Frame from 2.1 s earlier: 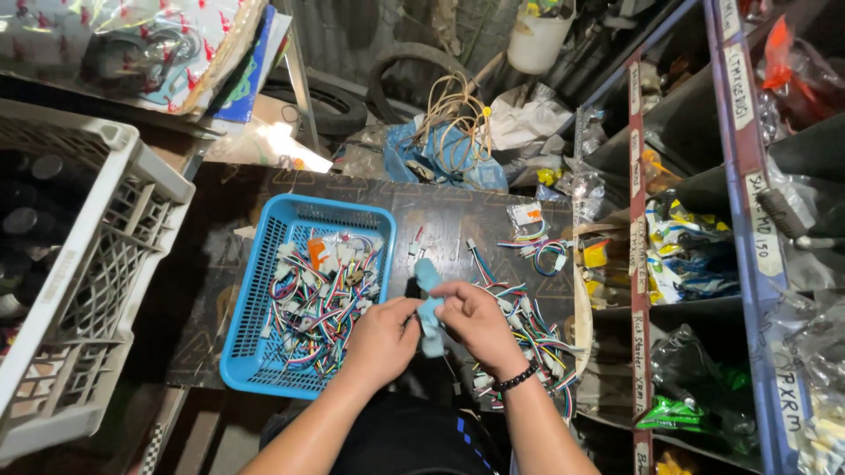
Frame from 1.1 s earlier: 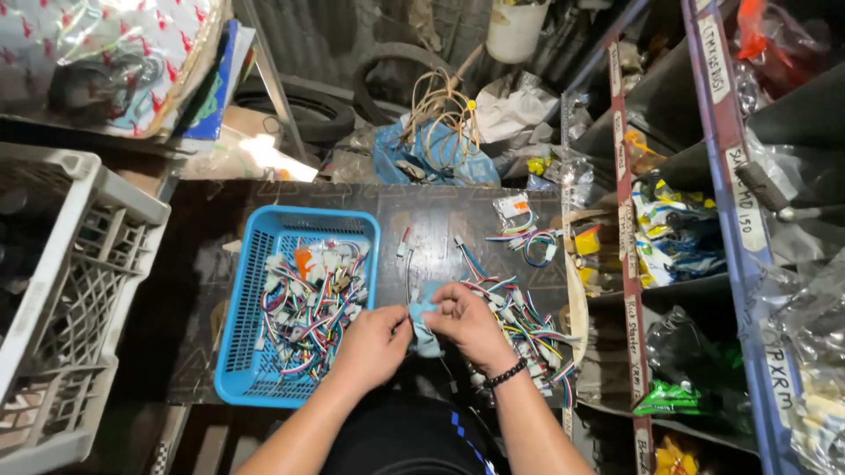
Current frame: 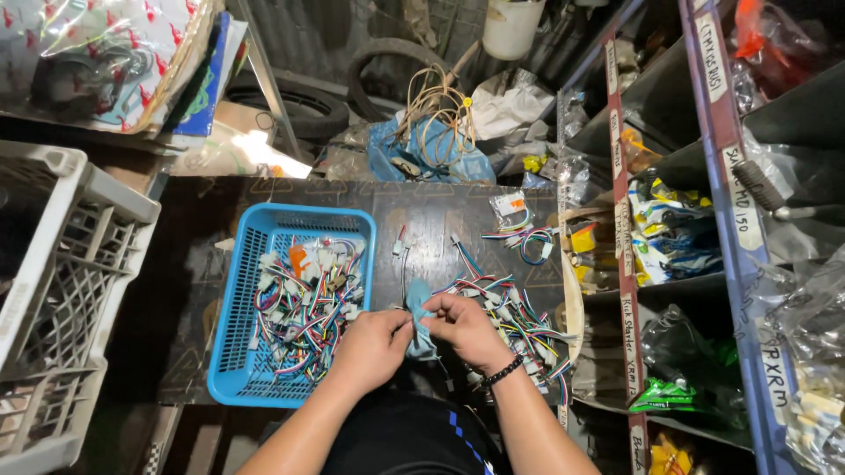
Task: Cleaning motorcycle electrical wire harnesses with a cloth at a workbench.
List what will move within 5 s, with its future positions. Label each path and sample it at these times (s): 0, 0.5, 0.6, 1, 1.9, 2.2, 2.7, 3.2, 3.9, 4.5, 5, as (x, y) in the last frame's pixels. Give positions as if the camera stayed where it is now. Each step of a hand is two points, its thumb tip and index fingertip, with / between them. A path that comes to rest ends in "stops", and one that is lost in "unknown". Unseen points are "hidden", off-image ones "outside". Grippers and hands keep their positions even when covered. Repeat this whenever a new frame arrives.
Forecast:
light blue cloth: (420, 321) (441, 305) (429, 316) (443, 294) (442, 290) (418, 299) (444, 295) (430, 295) (451, 285) (452, 293) (441, 285)
multicolored wire harness with white connectors: (415, 319) (408, 297) (416, 303) (425, 303) (398, 294) (405, 307) (416, 306) (412, 302) (433, 302) (430, 306) (425, 315)
left hand: (408, 330)/(407, 335) (400, 306)/(409, 311) (409, 310)/(418, 315) (413, 313)/(422, 315) (402, 300)/(404, 301) (404, 307)/(407, 324) (413, 313)/(413, 320) (410, 312)/(408, 327) (428, 309)/(430, 317) (426, 315)/(434, 319) (428, 325)/(437, 326)
right hand: (427, 326)/(423, 316) (452, 294)/(445, 282) (436, 299)/(428, 288) (446, 298)/(446, 290) (471, 274)/(462, 285) (425, 300)/(422, 286) (458, 278)/(453, 296) (439, 280)/(440, 301) (457, 279)/(447, 290) (442, 297)/(443, 306) (450, 292)/(458, 312)

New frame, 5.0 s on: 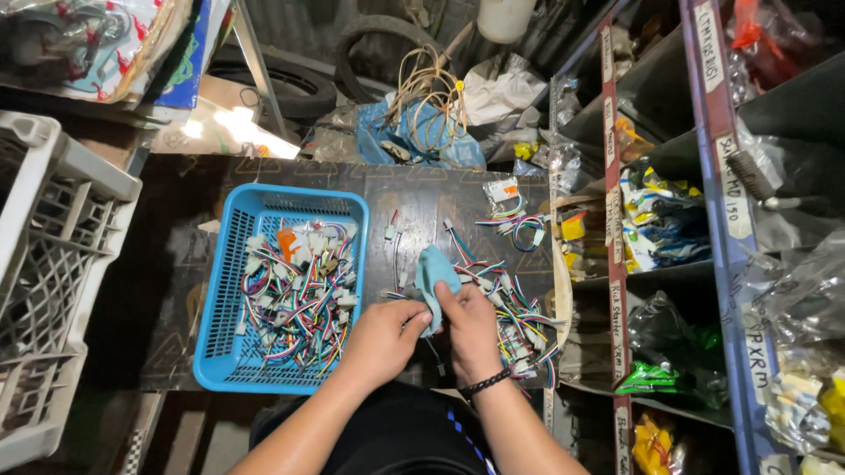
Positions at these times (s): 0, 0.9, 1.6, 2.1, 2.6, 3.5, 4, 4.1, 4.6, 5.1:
light blue cloth: (434, 277) (404, 270) (421, 277) (425, 283) (418, 275) (444, 262) (457, 269) (454, 269) (390, 238) (350, 243)
multicolored wire harness with white connectors: (420, 306) (408, 296) (425, 296) (426, 301) (409, 292) (444, 289) (447, 288) (442, 286) (392, 269) (342, 278)
left hand: (422, 317)/(431, 317) (398, 304)/(402, 307) (419, 305)/(421, 310) (421, 306)/(417, 312) (413, 301)/(409, 299) (446, 296)/(442, 292) (457, 296)/(453, 293) (452, 293)/(448, 291) (396, 274)/(396, 276) (349, 280)/(340, 270)
right hand: (444, 284)/(451, 304) (420, 288)/(418, 290) (435, 290)/(435, 291) (435, 298)/(430, 297) (437, 282)/(429, 290) (466, 264)/(454, 274) (474, 284)/(467, 284) (471, 283)/(462, 284) (407, 257)/(401, 262) (365, 257)/(361, 268)

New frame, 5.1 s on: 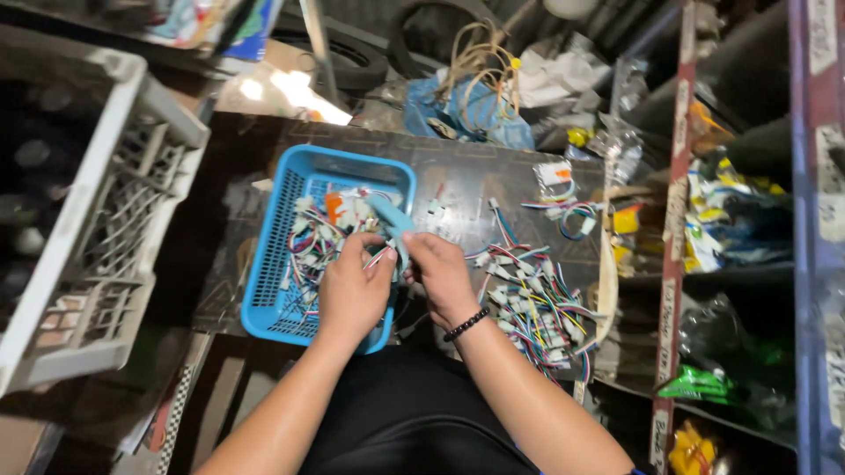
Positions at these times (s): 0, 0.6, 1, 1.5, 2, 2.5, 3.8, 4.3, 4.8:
light blue cloth: (393, 222) (407, 223) (448, 237) (467, 244) (434, 254) (434, 251) (419, 245) (410, 246) (414, 268)
multicolored wire harness with white connectors: (383, 256) (388, 262) (416, 273) (431, 271) (429, 271) (435, 271) (420, 248) (432, 278) (429, 277)
left hand: (389, 258)/(381, 247) (390, 266)/(392, 257) (426, 277)/(425, 274) (452, 276)/(447, 281) (439, 273)/(438, 277) (428, 272)/(436, 271) (399, 260)/(409, 264) (408, 265)/(410, 267) (408, 272)/(404, 274)
right hand: (407, 237)/(402, 247) (406, 242)/(404, 253) (451, 247)/(449, 264) (482, 245)/(477, 257) (448, 254)/(440, 259) (441, 259)/(440, 257) (437, 227)/(434, 239) (427, 241)/(425, 255) (422, 256)/(429, 277)

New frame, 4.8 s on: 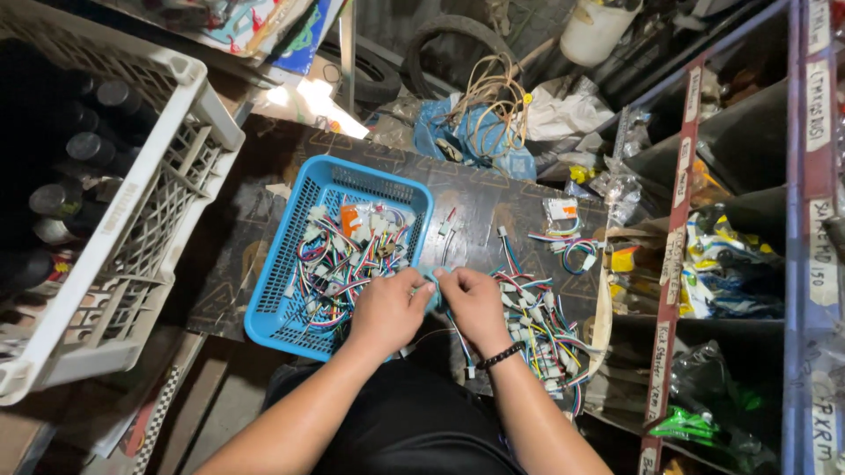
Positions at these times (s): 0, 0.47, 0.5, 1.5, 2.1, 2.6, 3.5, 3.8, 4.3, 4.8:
light blue cloth: (430, 288) (427, 297) (427, 296) (526, 335) (551, 320) (545, 327) (443, 294) (430, 287) (442, 297) (449, 305)
multicolored wire harness with white connectors: (438, 296) (395, 275) (396, 276) (459, 293) (459, 293) (459, 293) hidden hidden hidden hidden
wire harness with white plugs: hidden hidden hidden (532, 285) (555, 278) (558, 271) (435, 247) (404, 245) (436, 269) (426, 289)
left hand: (429, 292)/(423, 293) (405, 278)/(390, 282) (405, 279)/(390, 281) (522, 299)/(516, 285) (559, 292)/(551, 279) (562, 279)/(556, 265) (442, 254)/(439, 236) (406, 251)/(404, 240) (426, 290)/(440, 271) (419, 276)/(431, 304)
right hand: (439, 276)/(444, 297) (440, 273)/(456, 302) (440, 272)/(457, 301) (551, 299)/(551, 294) (554, 290)/(554, 278) (555, 280)/(553, 268) (450, 260)/(446, 249) (441, 251)/(438, 244) (446, 267)/(448, 258) (492, 252)/(461, 268)

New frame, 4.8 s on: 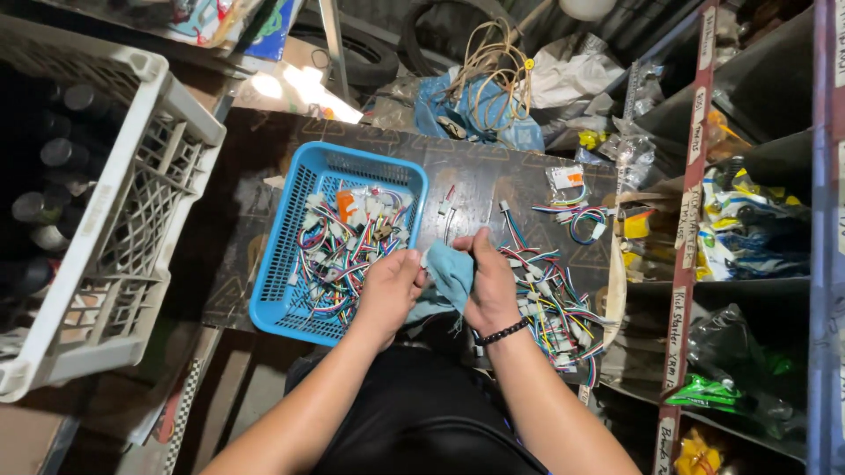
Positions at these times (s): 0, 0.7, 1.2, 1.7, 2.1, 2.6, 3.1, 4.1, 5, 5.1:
light blue cloth: (445, 278) (429, 277) (434, 284) (434, 291) (436, 297) (439, 301) (441, 303) (441, 291) (431, 253) (433, 252)
left hand: (414, 252)/(427, 278) (424, 261)/(419, 248) (428, 269)/(427, 258) (421, 267)/(428, 266) (424, 277)/(427, 278) (427, 287)/(427, 285) (415, 272)/(416, 276) (427, 268)/(424, 278) (424, 276)/(431, 273) (423, 278)/(427, 272)
right hand: (486, 224)/(456, 241) (425, 243)/(433, 231) (428, 245)/(434, 236) (427, 254)/(425, 253) (431, 259)/(428, 254) (432, 260)/(430, 255) (475, 235)/(452, 243) (458, 246)/(454, 248) (438, 248)/(436, 259) (444, 251)/(444, 262)

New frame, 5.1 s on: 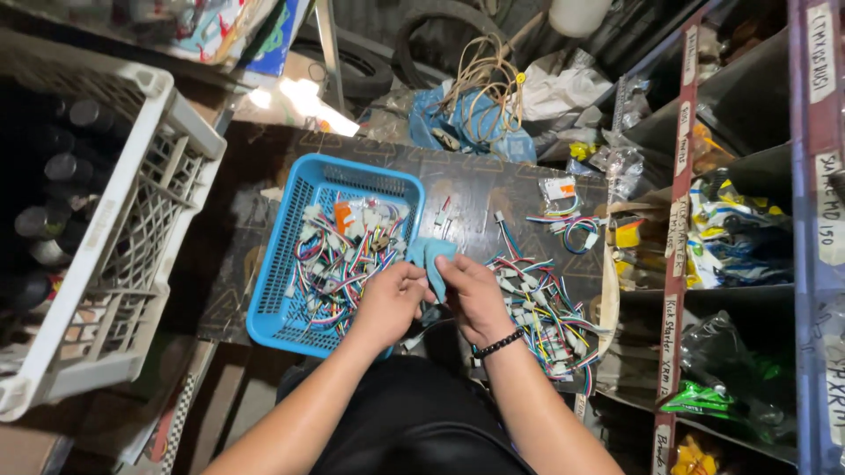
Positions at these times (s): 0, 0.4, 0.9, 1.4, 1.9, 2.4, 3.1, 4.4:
light blue cloth: (432, 261) (437, 258) (438, 265) (429, 267) (428, 269) (421, 261) (407, 262) (466, 258)
wire harness with white plugs: (425, 282) (431, 282) (428, 280) (421, 280) (421, 282) (415, 282) (399, 291) (449, 287)
left hand: (423, 288)/(426, 281) (425, 282)/(426, 275) (429, 283)/(437, 284) (423, 284)/(431, 286) (424, 287)/(430, 286) (418, 283)/(423, 281) (397, 290)/(401, 284) (451, 288)/(454, 285)
right hand: (443, 260)/(443, 271) (437, 264)/(438, 268) (438, 268)/(438, 271) (429, 267)/(433, 276) (432, 264)/(437, 272) (428, 256)/(432, 269) (407, 260)/(412, 272) (473, 249)/(474, 265)

